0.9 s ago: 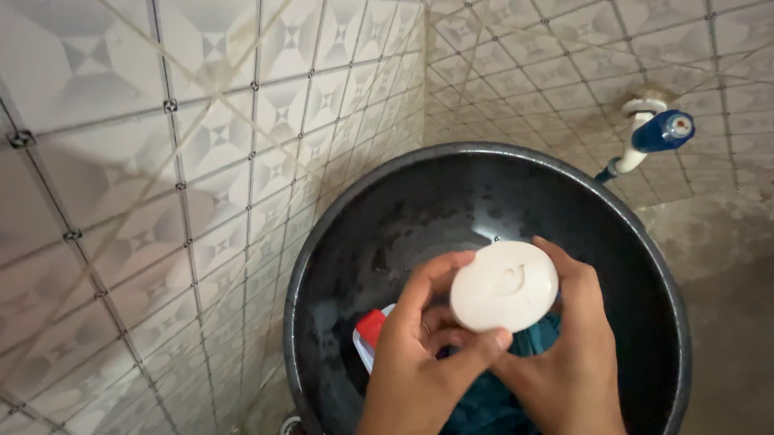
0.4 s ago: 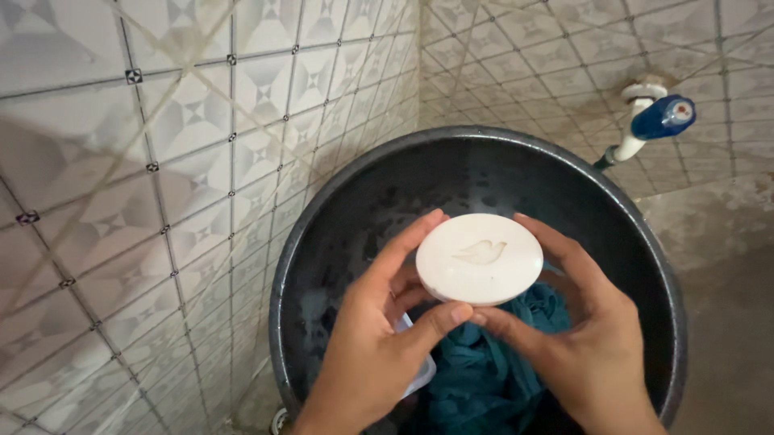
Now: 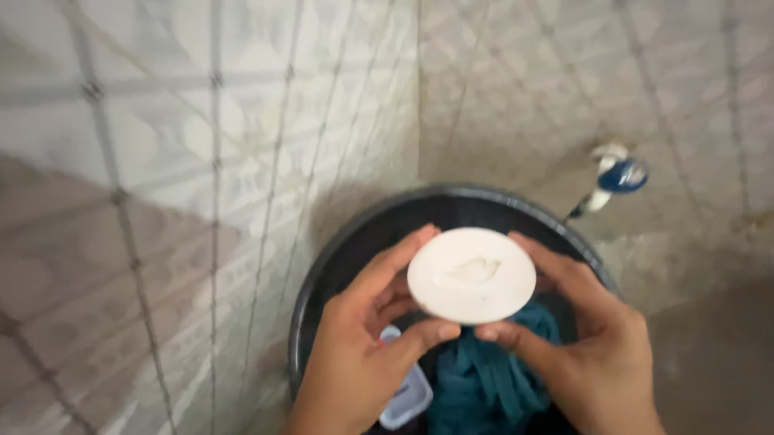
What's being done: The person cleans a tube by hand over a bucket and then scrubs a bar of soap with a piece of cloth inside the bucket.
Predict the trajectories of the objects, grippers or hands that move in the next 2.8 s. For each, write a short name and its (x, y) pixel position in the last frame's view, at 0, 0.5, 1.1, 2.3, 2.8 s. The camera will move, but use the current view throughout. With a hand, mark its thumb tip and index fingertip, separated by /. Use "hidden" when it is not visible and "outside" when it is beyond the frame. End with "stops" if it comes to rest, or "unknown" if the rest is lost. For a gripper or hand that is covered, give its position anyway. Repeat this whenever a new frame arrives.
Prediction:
white oval soap bar: (472, 275) (488, 202) (492, 152) hidden hidden
left hand: (458, 324)/(429, 226) (455, 275)/(430, 149) (459, 274)/(386, 81) unknown
right hand: (482, 325)/(518, 238) (514, 267)/(549, 167) (549, 217)/(583, 83) unknown

